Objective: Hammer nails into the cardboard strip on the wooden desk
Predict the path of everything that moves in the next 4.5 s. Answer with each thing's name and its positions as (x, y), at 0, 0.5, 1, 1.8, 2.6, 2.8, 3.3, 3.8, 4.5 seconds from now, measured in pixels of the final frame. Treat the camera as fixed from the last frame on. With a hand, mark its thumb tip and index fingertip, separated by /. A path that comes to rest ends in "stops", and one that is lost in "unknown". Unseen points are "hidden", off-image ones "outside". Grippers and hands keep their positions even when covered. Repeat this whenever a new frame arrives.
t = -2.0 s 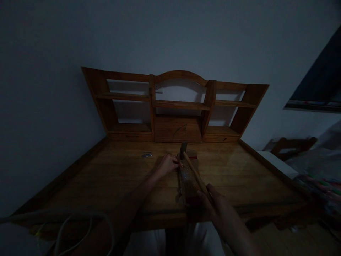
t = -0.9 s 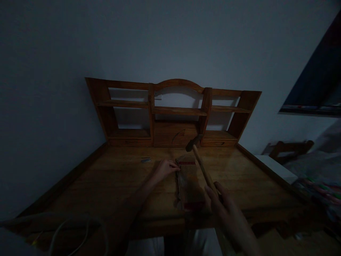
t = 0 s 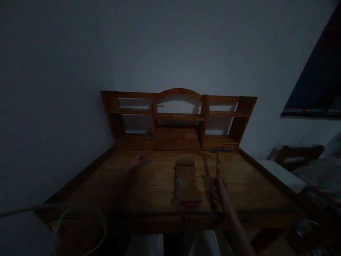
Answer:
wooden-handled hammer: (210, 169) (217, 169) (215, 168) hidden (190, 178) (194, 173) (193, 175) (191, 177) (190, 179)
small metal nail: (146, 161) (159, 156) (178, 167) (180, 170) stops
left hand: (148, 159)/(145, 160) (159, 155)/(159, 153) (179, 167)/(176, 162) (180, 169)/(176, 164) (178, 171)/(174, 168) stops

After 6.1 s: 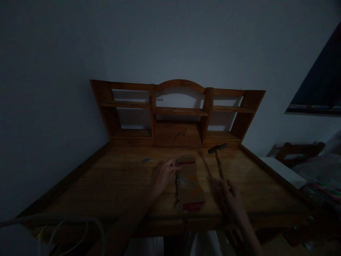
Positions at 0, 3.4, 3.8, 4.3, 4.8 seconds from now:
wooden-handled hammer: (220, 167) hidden (220, 170) (206, 168) (204, 172)

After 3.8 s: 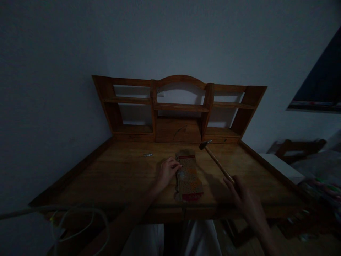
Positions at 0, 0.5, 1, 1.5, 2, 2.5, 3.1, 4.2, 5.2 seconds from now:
wooden-handled hammer: (218, 164) (204, 162) (202, 165) (204, 162) (205, 159) (205, 164) (198, 171) (204, 165) (208, 165)
right hand: (226, 183)/(227, 180) (216, 178)/(218, 182) (215, 182)/(217, 181) (214, 179)/(218, 181) (216, 178)/(219, 178) (216, 180)/(220, 182) (210, 185)/(213, 188) (214, 182)/(217, 183) (217, 180)/(219, 191)

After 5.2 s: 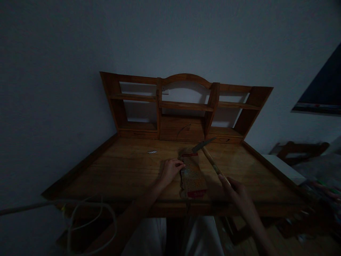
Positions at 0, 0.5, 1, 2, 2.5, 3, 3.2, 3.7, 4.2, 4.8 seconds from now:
wooden-handled hammer: (213, 164) (220, 165) (218, 165) (218, 164) (218, 165) (218, 164) (217, 165) (217, 166) (211, 169) (207, 166)
small metal nail: hidden hidden hidden (158, 154) (182, 164) (185, 165) stops
left hand: (185, 165)/(185, 165) (170, 152)/(170, 153) unknown
right hand: (222, 178)/(223, 188) (224, 177)/(227, 186) (223, 177)/(227, 186) (223, 177)/(226, 186) (223, 175)/(226, 186) (222, 176)/(226, 187) (222, 176)/(226, 186) (222, 177)/(224, 189) (221, 187)/(223, 191) (222, 186)/(220, 183)

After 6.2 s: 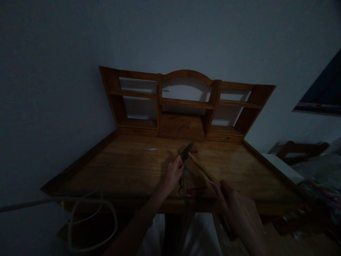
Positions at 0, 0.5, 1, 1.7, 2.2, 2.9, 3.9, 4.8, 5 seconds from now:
wooden-handled hammer: (203, 169) (208, 163) (202, 168) (211, 165) (211, 165) (208, 168) (208, 165) (203, 167) (205, 167)
right hand: (216, 187)/(220, 190) (222, 185)/(224, 182) (215, 184)/(218, 189) (223, 185)/(226, 183) (224, 185)/(226, 184) (221, 185)/(223, 187) (221, 184)/(223, 190) (216, 184)/(221, 190) (216, 186)/(222, 191)

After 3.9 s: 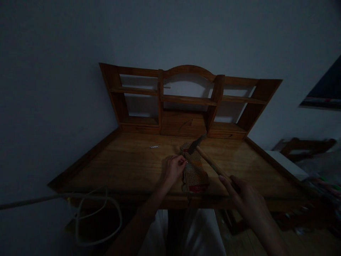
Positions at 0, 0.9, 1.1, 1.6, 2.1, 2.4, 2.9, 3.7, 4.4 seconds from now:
right hand: (224, 182)/(226, 187) (220, 182)/(225, 187) (220, 184)/(225, 188) (223, 182)/(224, 181) (222, 179)/(226, 178) (221, 181)/(223, 184) (221, 171)/(222, 181) (220, 172)/(220, 181) (226, 177)/(231, 189)

